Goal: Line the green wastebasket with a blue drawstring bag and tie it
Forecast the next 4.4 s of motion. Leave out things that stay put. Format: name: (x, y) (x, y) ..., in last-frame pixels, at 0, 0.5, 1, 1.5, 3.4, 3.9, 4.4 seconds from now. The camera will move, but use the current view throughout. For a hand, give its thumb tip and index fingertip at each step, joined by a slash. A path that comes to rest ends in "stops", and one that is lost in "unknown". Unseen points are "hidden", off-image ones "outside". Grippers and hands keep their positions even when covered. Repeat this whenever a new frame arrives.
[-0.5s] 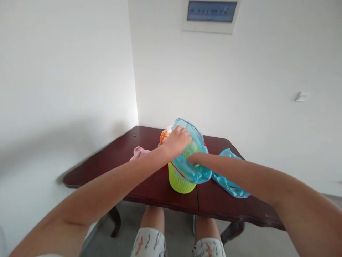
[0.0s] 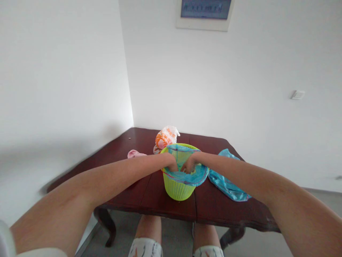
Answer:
green plastic wastebasket: (180, 178) (180, 178) (180, 178) (180, 178) (180, 178) (180, 178) (224, 205)
blue bag with red drawstring: (187, 166) (186, 168) (186, 164) (186, 163) (190, 164) (192, 167) (232, 204)
right hand: (178, 174)/(180, 170) (187, 171)/(184, 170) (195, 154)/(195, 149) (206, 166)/(206, 153) unknown

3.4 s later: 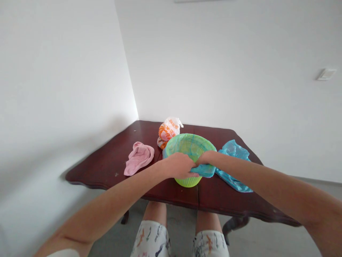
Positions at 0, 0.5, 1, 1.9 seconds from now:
green plastic wastebasket: (189, 161) (189, 161) (230, 192) (196, 167)
blue bag with red drawstring: (191, 154) (193, 157) (234, 194) (195, 165)
left hand: (199, 176)/(188, 171) (195, 162)/(191, 156) (177, 132)/(170, 125) (173, 149)/(174, 145)

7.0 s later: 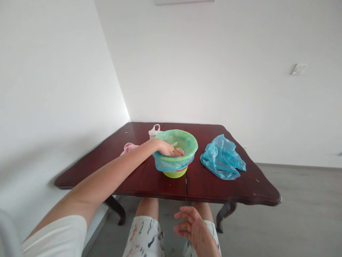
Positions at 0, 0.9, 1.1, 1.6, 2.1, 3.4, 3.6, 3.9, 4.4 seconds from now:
blue bag with red drawstring: (175, 151) (175, 151) (174, 151) (174, 149) (176, 149) (174, 146) (173, 143) (174, 146) (173, 139)
left hand: (179, 160)/(181, 158) (148, 150)/(149, 144) (155, 167)/(158, 163) (161, 168)/(159, 170) (158, 153)/(156, 154) (146, 126)/(147, 135) (140, 119)/(148, 128) (144, 125)/(147, 131) (149, 112)/(143, 113)
right hand: (195, 209)/(183, 212) (210, 200)/(206, 199) (195, 185)/(196, 176) (193, 169)/(189, 167) (199, 148)/(200, 155) (199, 131)/(200, 133) (198, 123)/(198, 125) (199, 126)/(199, 126) (200, 111)/(203, 114)

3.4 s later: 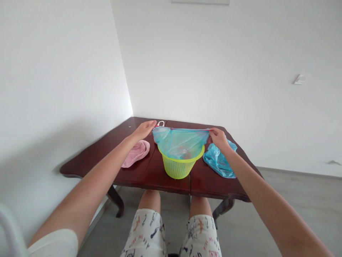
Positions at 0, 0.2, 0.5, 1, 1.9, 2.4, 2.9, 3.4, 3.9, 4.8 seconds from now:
blue bag with red drawstring: (181, 143) (181, 140) (181, 142) (181, 136) (184, 135) (183, 141) (181, 144) (179, 142) (181, 145) (189, 145)
left hand: (158, 121)/(157, 130) (154, 113)/(159, 123) (158, 120)/(159, 126) (163, 107)/(156, 108) (171, 72)/(178, 78) (209, 97)/(201, 113) (195, 101)/(194, 124) (185, 97)/(189, 111) (190, 117)/(198, 108) (176, 149)/(182, 162)
right hand: (207, 130)/(207, 132) (207, 122)/(206, 124) (208, 125)/(207, 125) (210, 110)/(212, 114) (219, 87)/(209, 89) (197, 88)/(197, 90) (194, 110)/(195, 117) (188, 127)/(188, 134) (195, 104)/(186, 113) (205, 123)/(210, 126)

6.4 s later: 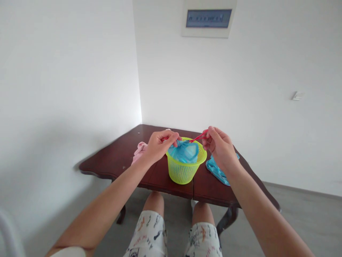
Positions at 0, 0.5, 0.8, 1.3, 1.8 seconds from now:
blue bag with red drawstring: (184, 151) (187, 162) (186, 160) (187, 157) (183, 155)
left hand: (179, 132)/(177, 146) (198, 149)/(194, 148) (191, 138)/(187, 148) (189, 137)/(188, 144) (189, 140)/(188, 138)
right hand: (209, 126)/(208, 138) (191, 125)/(196, 135) (184, 135)/(186, 138) (189, 143)/(192, 151) (184, 149)/(187, 145)

